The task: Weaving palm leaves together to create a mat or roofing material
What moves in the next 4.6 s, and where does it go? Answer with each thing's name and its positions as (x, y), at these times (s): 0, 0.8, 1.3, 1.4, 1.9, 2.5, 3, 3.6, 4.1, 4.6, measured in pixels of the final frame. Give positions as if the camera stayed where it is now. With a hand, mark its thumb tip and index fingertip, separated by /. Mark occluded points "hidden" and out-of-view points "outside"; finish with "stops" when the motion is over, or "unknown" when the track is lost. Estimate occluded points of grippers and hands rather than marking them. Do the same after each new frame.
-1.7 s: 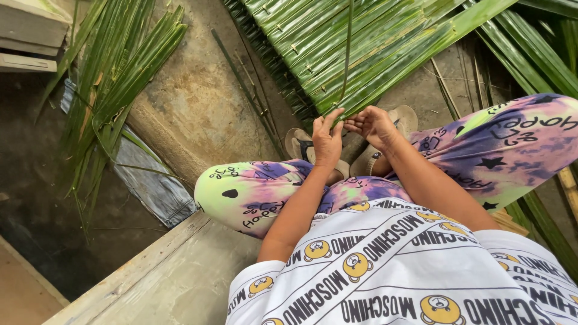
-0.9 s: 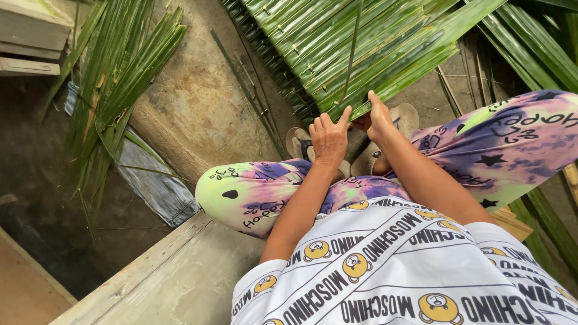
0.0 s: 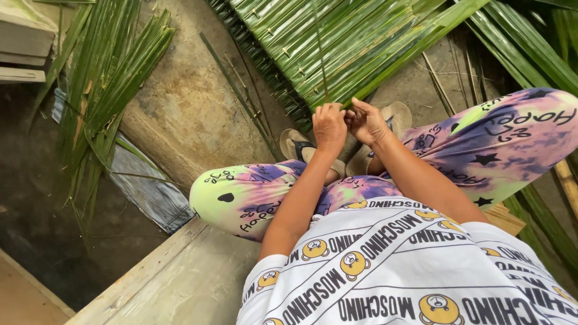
left hand: (345, 113)/(342, 108) (327, 115)/(320, 118) (325, 112)/(321, 117) (319, 109)/(320, 116) (331, 110)/(324, 114) stops
right hand: (355, 97)/(356, 106) (349, 91)/(348, 101) (334, 91)/(340, 95) (334, 91)/(339, 95) (336, 88)/(341, 99) (367, 77)/(370, 86) (372, 74)/(378, 86) (393, 81)/(399, 52) (386, 78)/(387, 85) (379, 85)/(384, 82)

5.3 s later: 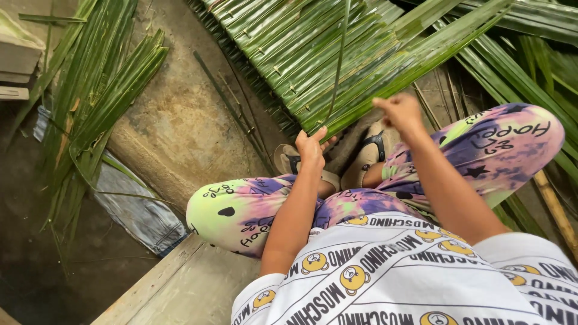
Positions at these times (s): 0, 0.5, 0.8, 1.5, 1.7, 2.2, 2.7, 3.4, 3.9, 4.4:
stitched palm leaf panel: (323, 52) (323, 55) (322, 58) (324, 60) (325, 60) (329, 60) stops
thin stitching strip: (340, 59) (340, 59) (340, 59) (340, 59) (340, 59) (340, 59) (326, 66) (274, 116) (190, 194) (331, 162)
left hand: (324, 127)/(315, 126) (325, 125)/(315, 125) (324, 126)/(315, 125) (320, 126)/(316, 130) (320, 129)/(316, 131) (307, 122)/(297, 113) (340, 78)/(346, 71) (4, 38)/(58, 61) (141, 158)/(141, 152) (328, 142)/(326, 139)
right hand: (369, 104)/(382, 110) (346, 109)/(353, 119) (344, 107)/(348, 117) (327, 111)/(333, 114) (327, 112)/(333, 117) (322, 116)/(331, 117) (329, 115)/(331, 119) (330, 113)/(331, 118) (329, 112)/(337, 118) (325, 110)/(333, 113)

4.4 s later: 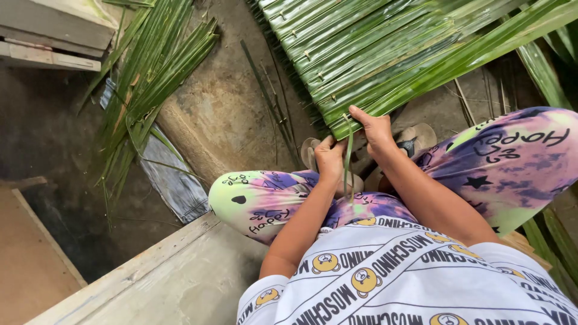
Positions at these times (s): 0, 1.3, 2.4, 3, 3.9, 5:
thin stitching strip: (349, 158) (357, 158) (292, 82) (289, 136) (325, 163) (351, 53)
left hand: (348, 138)/(346, 134) (348, 137)/(348, 137) (255, 61)/(256, 61) (324, 123)/(305, 116) (339, 124)/(311, 109) (325, 112)/(313, 114)

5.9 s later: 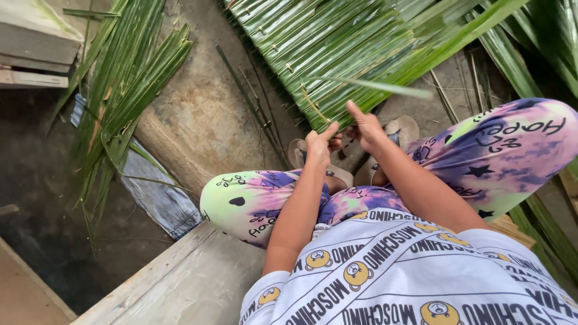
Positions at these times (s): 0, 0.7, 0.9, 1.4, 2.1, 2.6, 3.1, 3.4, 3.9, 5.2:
thin stitching strip: (339, 80) (339, 80) (339, 80) (339, 80) (325, 160) (321, 133) (334, 145) (335, 148) (342, 157) (349, 156)
long folded palm leaf: (424, 63) (418, 77) (422, 70) (422, 67) stops
left hand: (335, 124)/(329, 129) (327, 123)/(320, 130) (324, 121)/(320, 129) (326, 122)/(317, 113) (329, 118)/(325, 114) (334, 148)/(333, 140) (348, 151)/(346, 157) (348, 158)/(351, 151) (362, 178)/(364, 157) (318, 151)/(337, 149)
right hand: (349, 102)/(361, 114) (374, 102)/(379, 107) (360, 103)/(364, 111) (342, 107)/(355, 115) (338, 112)/(351, 116) (338, 110)/(350, 116) (338, 110)/(351, 115) (337, 109)/(351, 114) (338, 108)/(351, 113) (341, 100)/(352, 110)

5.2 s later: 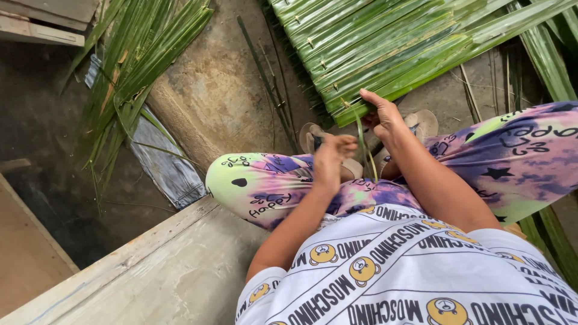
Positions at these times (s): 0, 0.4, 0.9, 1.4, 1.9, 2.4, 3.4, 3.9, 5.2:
thin stitching strip: (363, 144) (357, 145) (336, 148) stops
long folded palm leaf: (447, 59) (446, 61) (447, 63) (440, 70) (441, 70) (437, 73) (438, 71) (433, 71) hidden
left hand: (330, 139)/(349, 139) (355, 130)/(351, 131) (331, 111)/(335, 113) (347, 119)/(337, 111) (353, 121)/(338, 108) (351, 122)/(338, 113) (350, 117)/(341, 116) (350, 115)/(341, 114) (351, 121)/(342, 120)
right hand: (359, 89)/(369, 100) (360, 92)/(371, 104) (365, 109)/(374, 110) (363, 117)/(370, 117) (359, 123)/(367, 121) (358, 124)/(367, 121) (367, 119)/(376, 117) (383, 111)/(387, 113) unknown

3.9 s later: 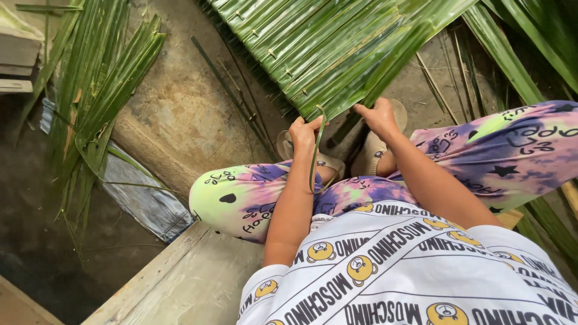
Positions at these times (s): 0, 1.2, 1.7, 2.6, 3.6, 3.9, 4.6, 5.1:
stitched palm leaf panel: (321, 45) (326, 37) (319, 43) (323, 43) (328, 42) (337, 41) stops
thin stitching strip: (316, 149) (316, 149) (316, 149) (316, 149) (316, 149) (316, 149) (319, 150) (254, 87)
left hand: (325, 115)/(316, 115) (327, 120)/(317, 121) (326, 119)/(316, 118) (323, 117)/(315, 115) (320, 115)/(313, 114) (319, 122)/(319, 127) (338, 124)/(326, 103) (201, 91)/(201, 87)

